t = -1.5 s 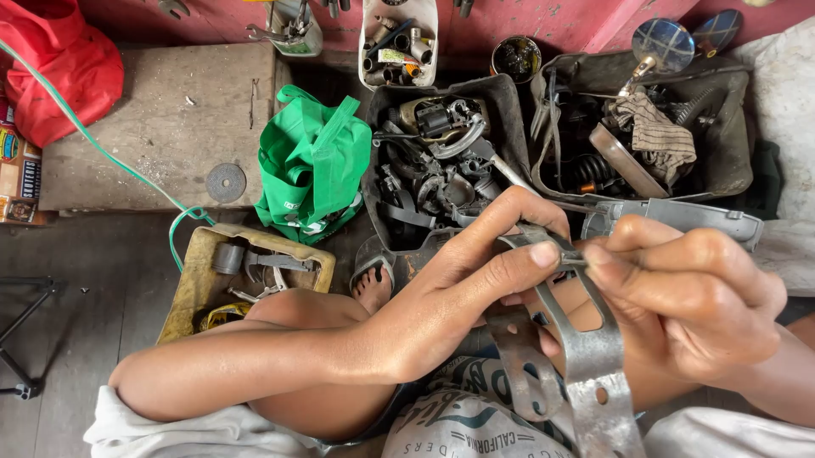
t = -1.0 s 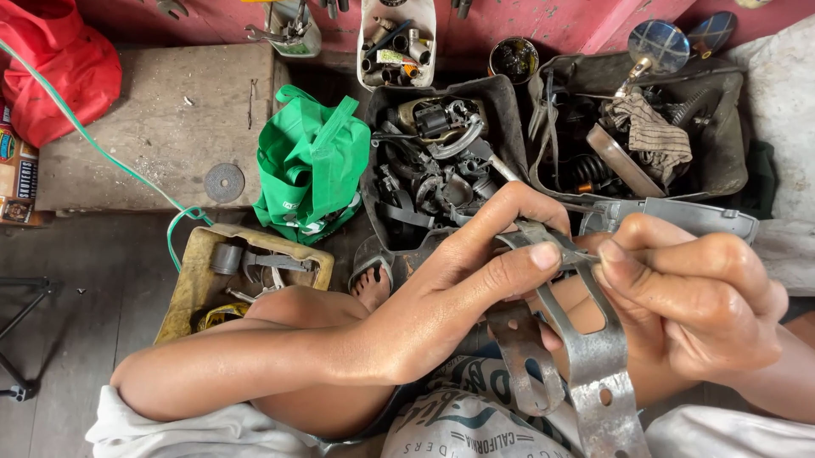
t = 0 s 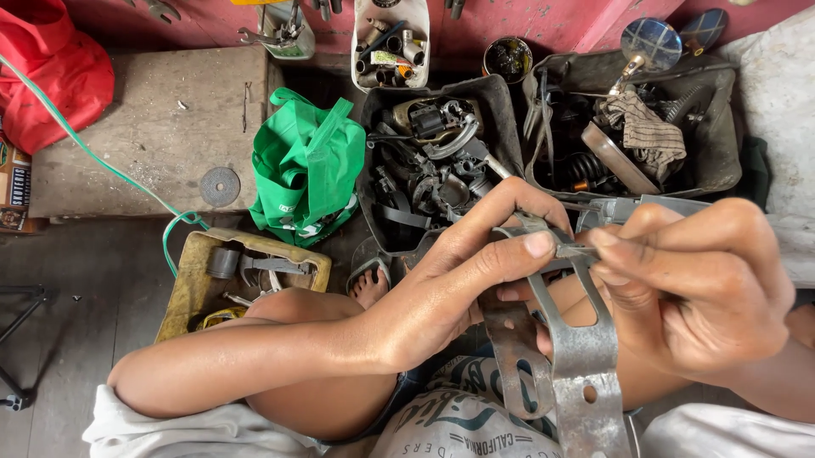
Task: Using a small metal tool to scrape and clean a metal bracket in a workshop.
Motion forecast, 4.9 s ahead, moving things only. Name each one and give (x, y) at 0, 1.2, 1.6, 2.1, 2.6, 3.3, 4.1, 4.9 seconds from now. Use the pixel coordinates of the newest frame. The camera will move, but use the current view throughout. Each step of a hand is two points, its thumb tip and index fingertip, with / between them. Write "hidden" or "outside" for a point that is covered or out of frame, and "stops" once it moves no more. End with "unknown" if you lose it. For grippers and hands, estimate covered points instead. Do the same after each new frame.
curved slotted metal bracket: (579, 346) (574, 369) (549, 356) (538, 352) (506, 354) (512, 402) (523, 407) (528, 405)
thin flat metal scraper: (586, 249) (648, 300) (635, 291) (620, 280) (605, 270) (610, 282) (615, 297) hidden
left hand: (537, 238)/(566, 234) (566, 283)/(585, 270) (554, 253)/(584, 269) (535, 251)/(577, 221) (495, 334)/(561, 275) (509, 375)/(530, 345) (528, 355)/(530, 351) (534, 372)/(544, 357)
right hand: (595, 254)/(619, 251) (661, 308)/(674, 283) (622, 296)/(630, 291) (582, 278)/(577, 279) (583, 301)/(563, 285) (588, 309)/(550, 325) (560, 344)/(546, 333) (584, 348)/(579, 322)

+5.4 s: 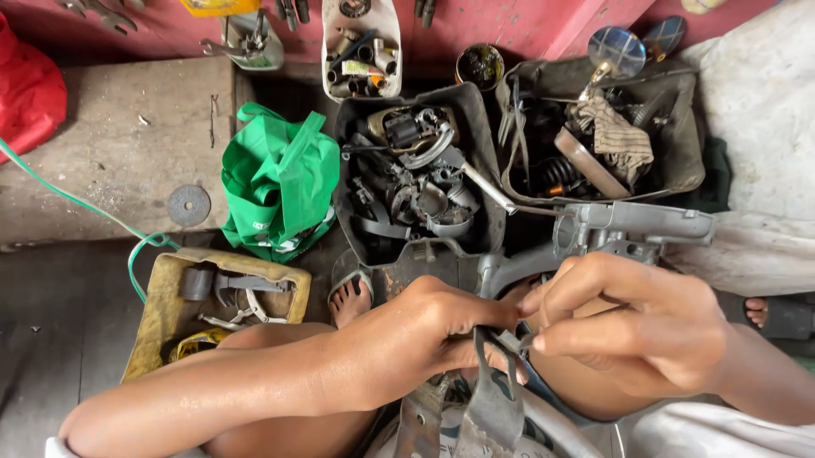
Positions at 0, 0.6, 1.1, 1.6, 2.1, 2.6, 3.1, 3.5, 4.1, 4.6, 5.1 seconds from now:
curved slotted metal bracket: (493, 405) (495, 399) (509, 414) (510, 412) (518, 414) (522, 407) (525, 409) (522, 402) (522, 408) (514, 408) (511, 401)
thin flat metal scraper: hidden (610, 307) (583, 302) (581, 298) (573, 301) (576, 317) (581, 314) (579, 308) (582, 309) (581, 314) (592, 311)
left hand: (505, 368)/(508, 351) (508, 356)/(514, 324) (512, 360)/(495, 344) (506, 359)/(522, 316) (499, 361)/(517, 314) (497, 353)/(504, 333) (495, 355)/(505, 330) (494, 355)/(501, 330) (493, 354)/(501, 333) (492, 354)/(500, 329) (502, 347)/(496, 319)
right hand: (561, 350)/(548, 343) (604, 327)/(579, 330) (553, 329)/(548, 305) (530, 318)/(545, 303) (527, 305)/(537, 311) (531, 298)/(535, 322) (519, 294)/(535, 320) (519, 296)/(535, 319) (525, 302)/(540, 317) (540, 295)/(539, 315) (544, 302)/(554, 315)

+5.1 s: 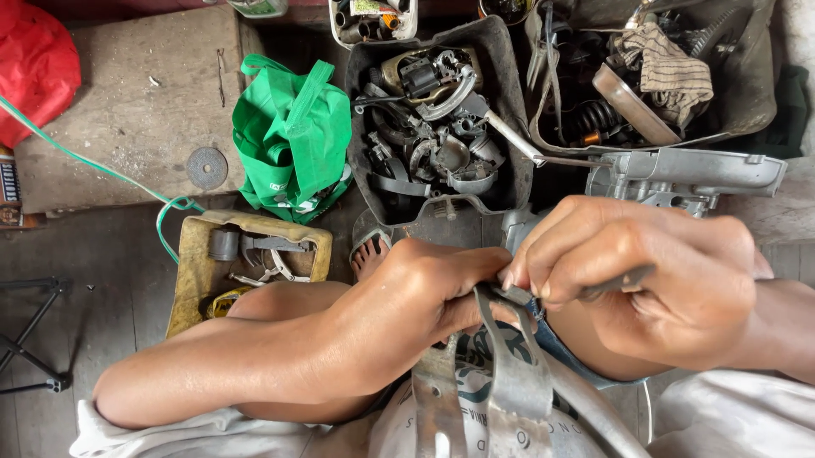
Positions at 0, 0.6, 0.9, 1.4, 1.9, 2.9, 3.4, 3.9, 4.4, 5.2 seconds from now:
curved slotted metal bracket: (517, 379) (583, 309) (599, 314) (607, 314) (615, 305) (622, 305) (583, 309) (599, 329) (606, 343) (603, 347)
thin flat metal scraper: (609, 285) (633, 216) (644, 214) (649, 211) (650, 203) (701, 219) (628, 223) (633, 253) (651, 283) (658, 318)
left hand: (508, 322)/(503, 293) (514, 285)/(520, 291) (513, 284)/(534, 274) (513, 283)/(536, 274) (512, 275)/(513, 271) (531, 286)/(540, 281) (514, 282)/(526, 296) (519, 329)/(507, 336) (520, 336)/(484, 348) (514, 342)/(506, 351)
right hand: (555, 275)/(565, 289) (598, 231)/(595, 200) (609, 219)/(574, 213) (634, 215)/(615, 181) (609, 215)/(599, 195) (692, 249)/(663, 202) (583, 229)/(617, 206) (580, 254)/(610, 238) (576, 316)/(610, 287) (587, 332)/(613, 308)

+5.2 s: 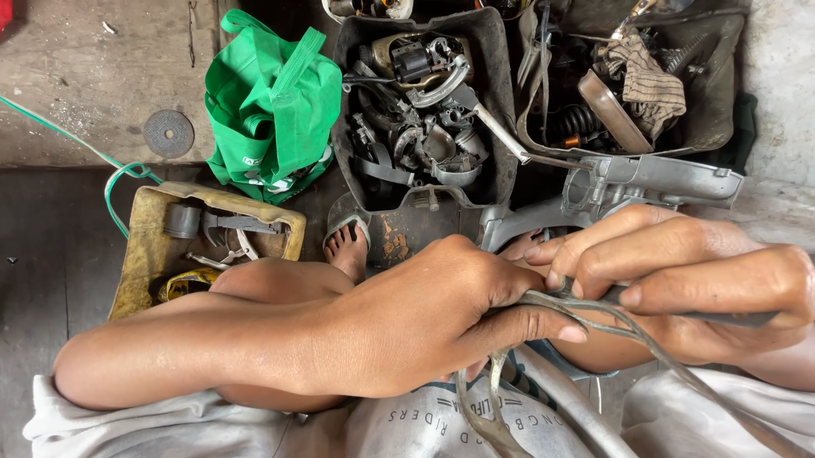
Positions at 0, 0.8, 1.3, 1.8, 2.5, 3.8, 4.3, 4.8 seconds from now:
curved slotted metal bracket: (643, 338) (628, 342) (641, 347) (643, 345) (641, 361) (626, 358) (572, 373) (639, 332)
thin flat metal scraper: (688, 313) (680, 308) (687, 309) (686, 300) (695, 307) (673, 306) (666, 295) (693, 284)
left hand: (555, 331)/(532, 341) (558, 338)/(549, 325) (560, 338)/(538, 346) (563, 340)/(549, 348) (563, 346)/(567, 349) (557, 350)/(535, 348) (536, 317)/(561, 293) (556, 298)/(542, 338)
right hand: (608, 325)/(648, 301) (600, 320)/(629, 303) (620, 315)/(654, 305) (610, 319)/(653, 299) (580, 343)/(676, 300) (604, 325)/(640, 303) (615, 301)/(629, 294) (593, 292)/(650, 283)

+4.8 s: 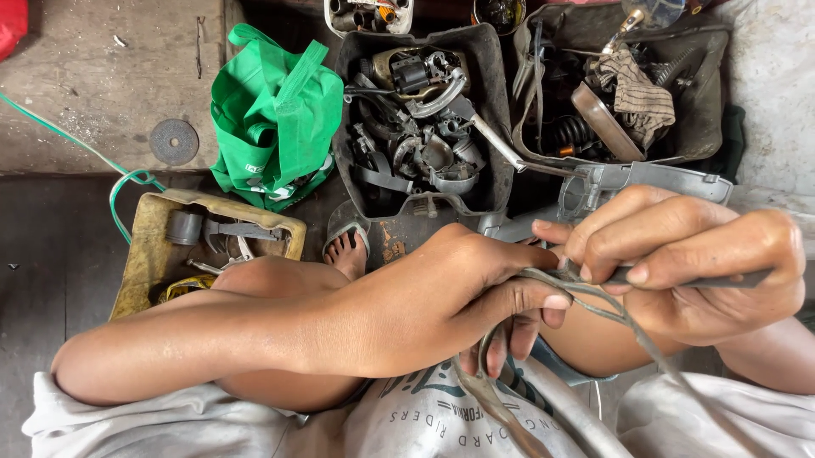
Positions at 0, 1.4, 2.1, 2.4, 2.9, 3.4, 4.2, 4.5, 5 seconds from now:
curved slotted metal bracket: (630, 326) (661, 332) (652, 318) (653, 326) (655, 323) (653, 335) (644, 372) (659, 374) (673, 339)
thin flat metal scraper: (681, 281) (691, 296) (699, 271) (707, 282) (717, 283) (714, 287) (720, 300) (725, 297) (715, 263)
left hand: (551, 295)/(538, 335) (564, 314)/(572, 343) (574, 299)/(563, 333) (576, 307)/(563, 342) (575, 302)/(570, 334) (580, 303)/(571, 342) (571, 329)/(553, 366) (581, 334)/(547, 374) (561, 301)/(560, 327)
right hand: (587, 291)/(641, 280) (615, 299)/(666, 278) (605, 285)/(639, 261) (619, 298)/(672, 270) (637, 311)/(702, 266) (622, 291)/(676, 274) (599, 316)/(701, 284) (614, 313)/(712, 277) (704, 262)/(754, 241)

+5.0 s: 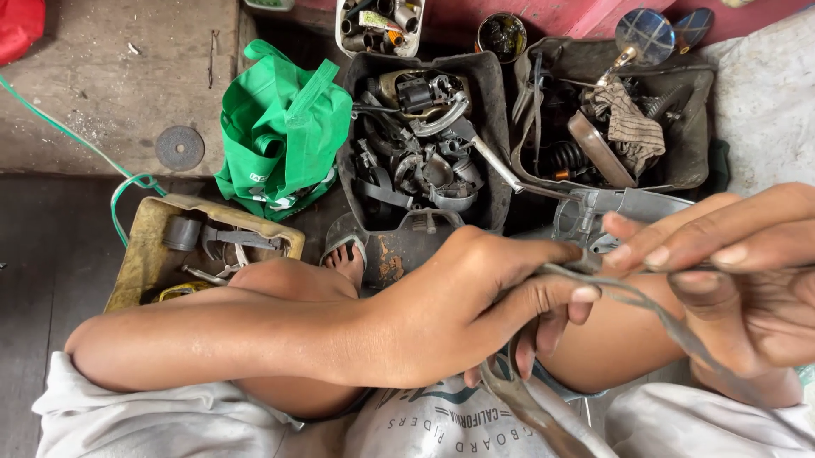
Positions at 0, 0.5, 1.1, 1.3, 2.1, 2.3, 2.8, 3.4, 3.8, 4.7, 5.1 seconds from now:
curved slotted metal bracket: (672, 328) (661, 316) (667, 314) (660, 308) (644, 293) (645, 290) (662, 302) (661, 286) (666, 313) (684, 323) (678, 317)
thin flat metal scraper: (707, 267) (697, 256) (699, 256) (692, 249) (598, 236) (607, 240) (606, 245) (603, 245) (630, 237) (616, 261) (618, 263)
left hand: (569, 294)/(566, 320) (557, 274)/(580, 290) (565, 277)/(598, 278) (559, 272)/(590, 271) (551, 258)/(588, 252) (553, 262)/(586, 256) (558, 273)/(606, 229) (561, 271)/(593, 248) (566, 287)/(598, 258) (553, 295)/(605, 249) (557, 293)/(594, 264)
right hand: (697, 267)/(741, 244) (637, 264)/(661, 254) (664, 256)/(623, 247) (649, 246)/(639, 248) (640, 313)/(628, 242) (675, 294)/(643, 240) (635, 299)/(597, 208) (643, 279)/(607, 211) (662, 292)/(619, 227) (743, 366)/(642, 270) (665, 315)/(613, 245)

